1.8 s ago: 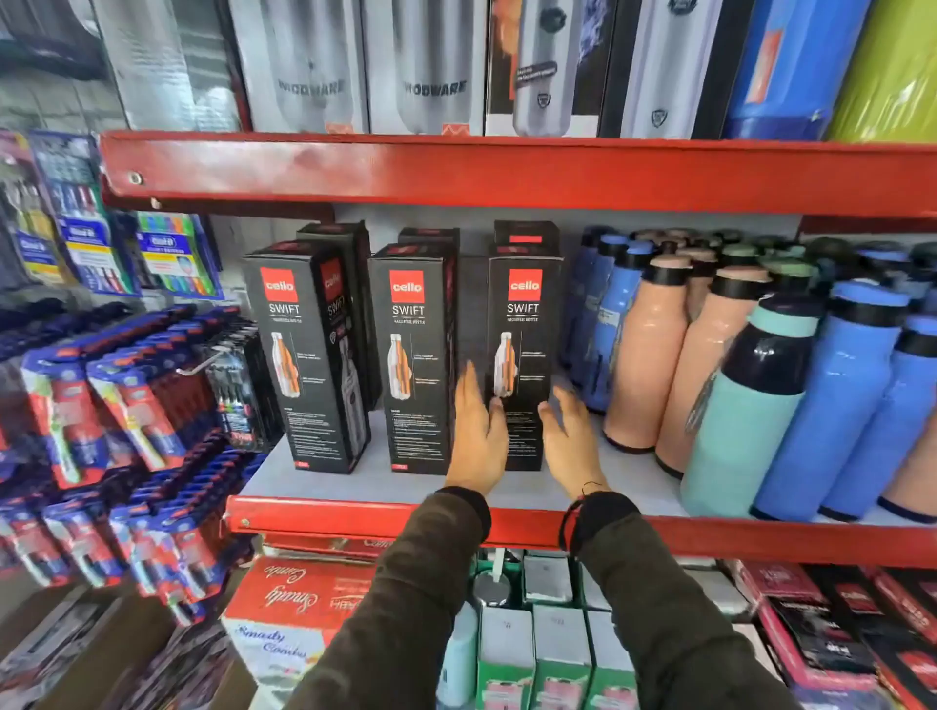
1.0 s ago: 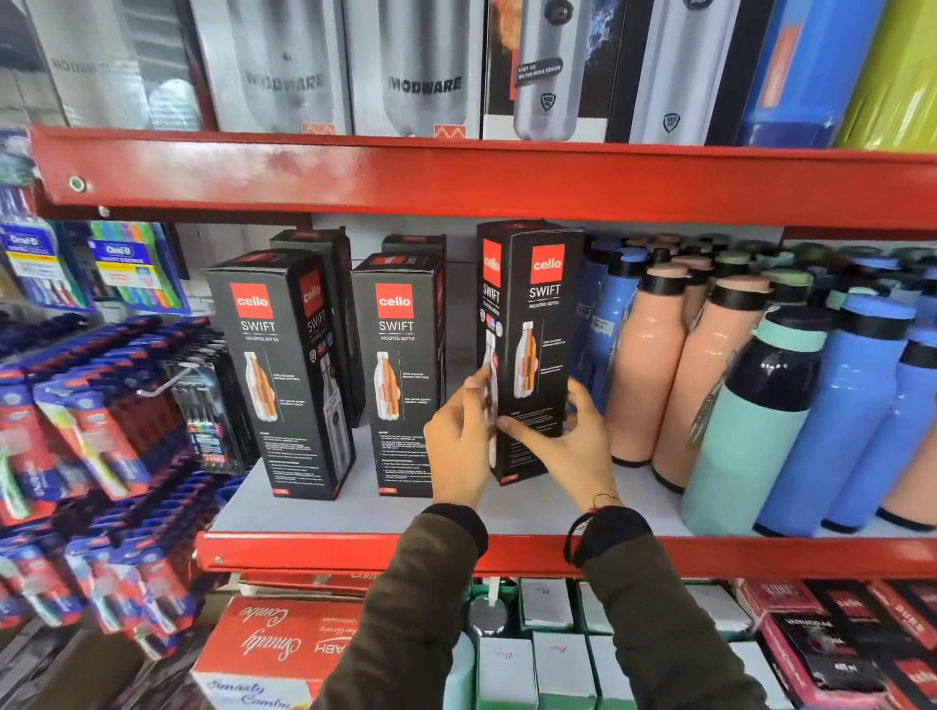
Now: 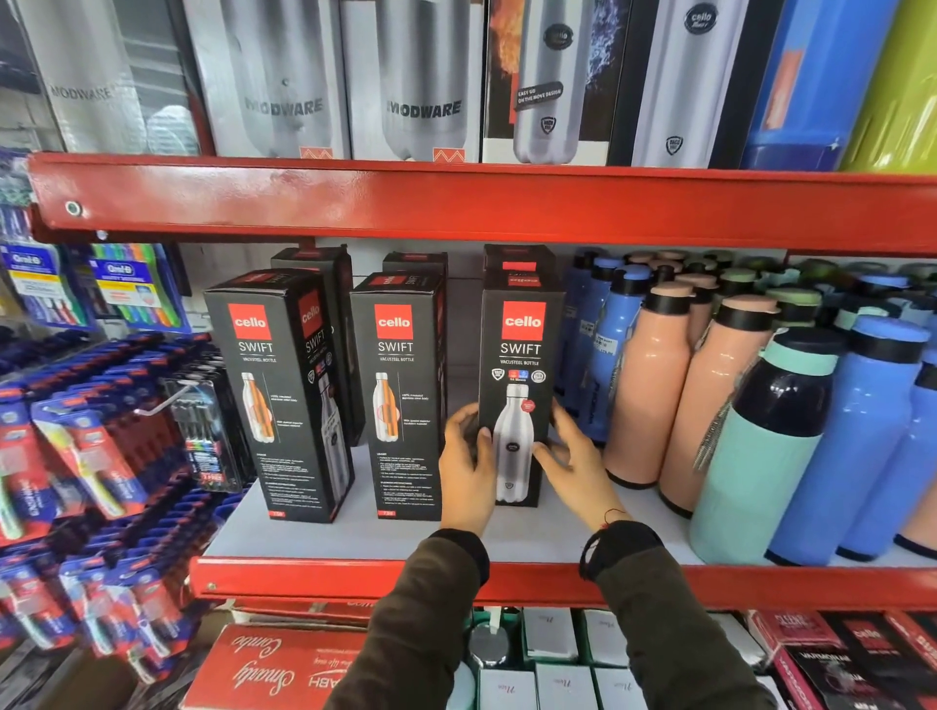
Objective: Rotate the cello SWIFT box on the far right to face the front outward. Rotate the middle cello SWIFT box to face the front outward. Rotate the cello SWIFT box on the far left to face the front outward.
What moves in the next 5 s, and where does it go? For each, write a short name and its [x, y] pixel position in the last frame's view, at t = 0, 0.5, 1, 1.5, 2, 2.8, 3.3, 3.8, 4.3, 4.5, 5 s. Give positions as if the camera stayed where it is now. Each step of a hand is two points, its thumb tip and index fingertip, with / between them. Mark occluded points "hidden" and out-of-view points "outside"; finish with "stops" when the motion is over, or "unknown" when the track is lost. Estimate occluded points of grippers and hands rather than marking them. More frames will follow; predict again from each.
left hand: [481, 435]/[475, 411] [493, 434]/[483, 403] [482, 455]/[478, 427] [374, 451]/[359, 418] [339, 429]/[378, 417] [370, 427]/[374, 404] [373, 435]/[373, 412] [372, 436]/[367, 407] [261, 427]/[254, 399] [236, 428]/[220, 397] [222, 430]/[254, 412]
right hand: [537, 448]/[546, 394] [543, 448]/[550, 395] [542, 460]/[557, 457] [448, 462]/[454, 430] [384, 459]/[434, 418] [416, 441]/[443, 385] [425, 443]/[443, 401] [432, 443]/[440, 423] [349, 440]/[358, 423] [320, 438]/[334, 419] [258, 465]/[310, 412]

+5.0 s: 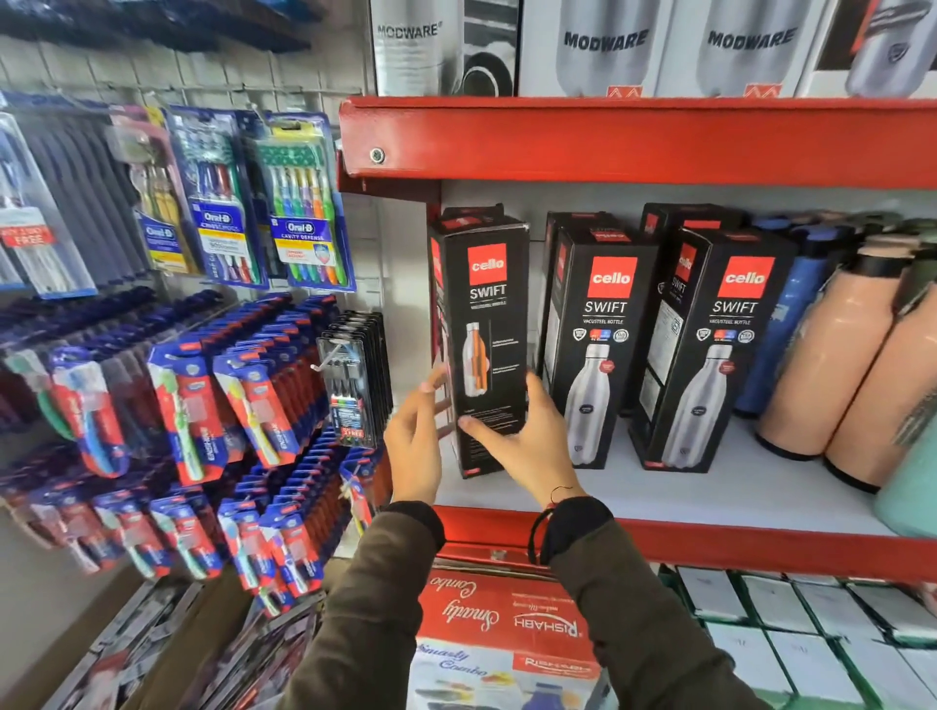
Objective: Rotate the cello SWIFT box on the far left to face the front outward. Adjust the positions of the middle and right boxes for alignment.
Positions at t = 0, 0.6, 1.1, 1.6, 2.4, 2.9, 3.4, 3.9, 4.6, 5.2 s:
black cello SWIFT bottle box: [597, 348] [597, 348] [597, 348] [597, 348] [597, 348] [597, 348] [597, 348] [594, 346] [614, 382] [609, 385]
black cello SWIFT bottle box: [486, 347] [460, 347] [467, 346] [472, 347] [466, 377] stops
left hand: [427, 385]/[447, 369] [429, 374]/[438, 356] [441, 385]/[441, 365] [440, 387]/[441, 374] [430, 429]/[434, 416] [419, 445]/[415, 423] [573, 440]/[555, 400] [560, 393]/[549, 389] [570, 442]/[557, 431] [585, 490]/[557, 461]
right hand: [465, 419]/[502, 371] [466, 410]/[510, 346] [492, 408]/[502, 358] [497, 393]/[500, 363] [502, 438]/[508, 406] [527, 439]/[527, 414] [634, 426]/[639, 399] [617, 402]/[621, 386] [647, 457]/[646, 428] [697, 476]/[685, 458]

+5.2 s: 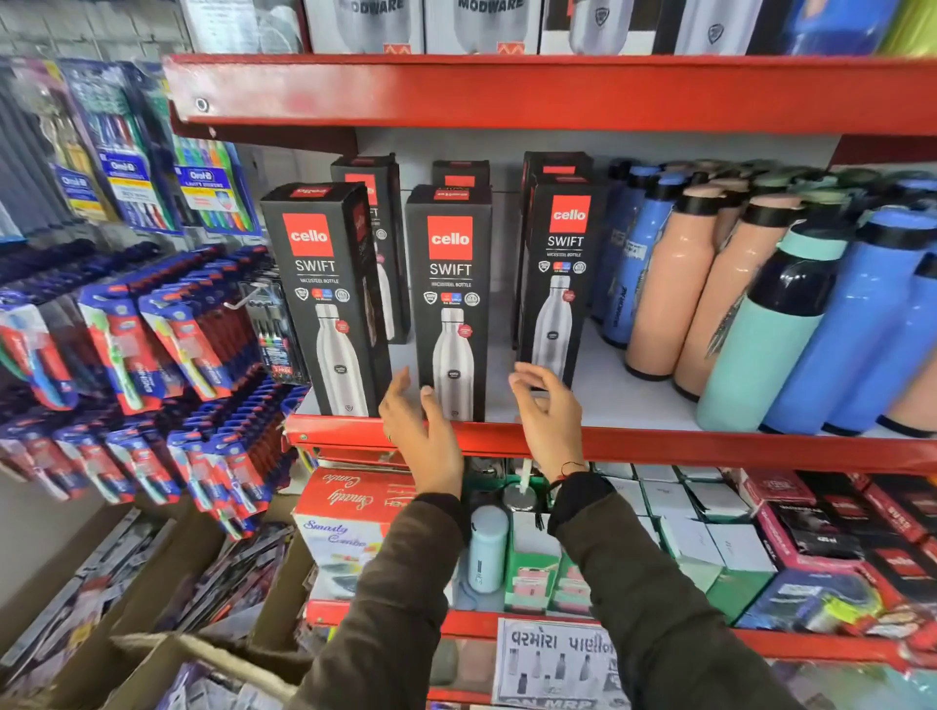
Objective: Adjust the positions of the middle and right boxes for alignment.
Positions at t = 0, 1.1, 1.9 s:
black cello SWIFT bottle box: [558, 283] [559, 283] [574, 314]
left hand: [424, 390]/[409, 370] [529, 332]/[519, 325] [538, 368]/[531, 357]
right hand: [516, 378]/[515, 367] [579, 334]/[582, 322] [602, 373]/[604, 355]

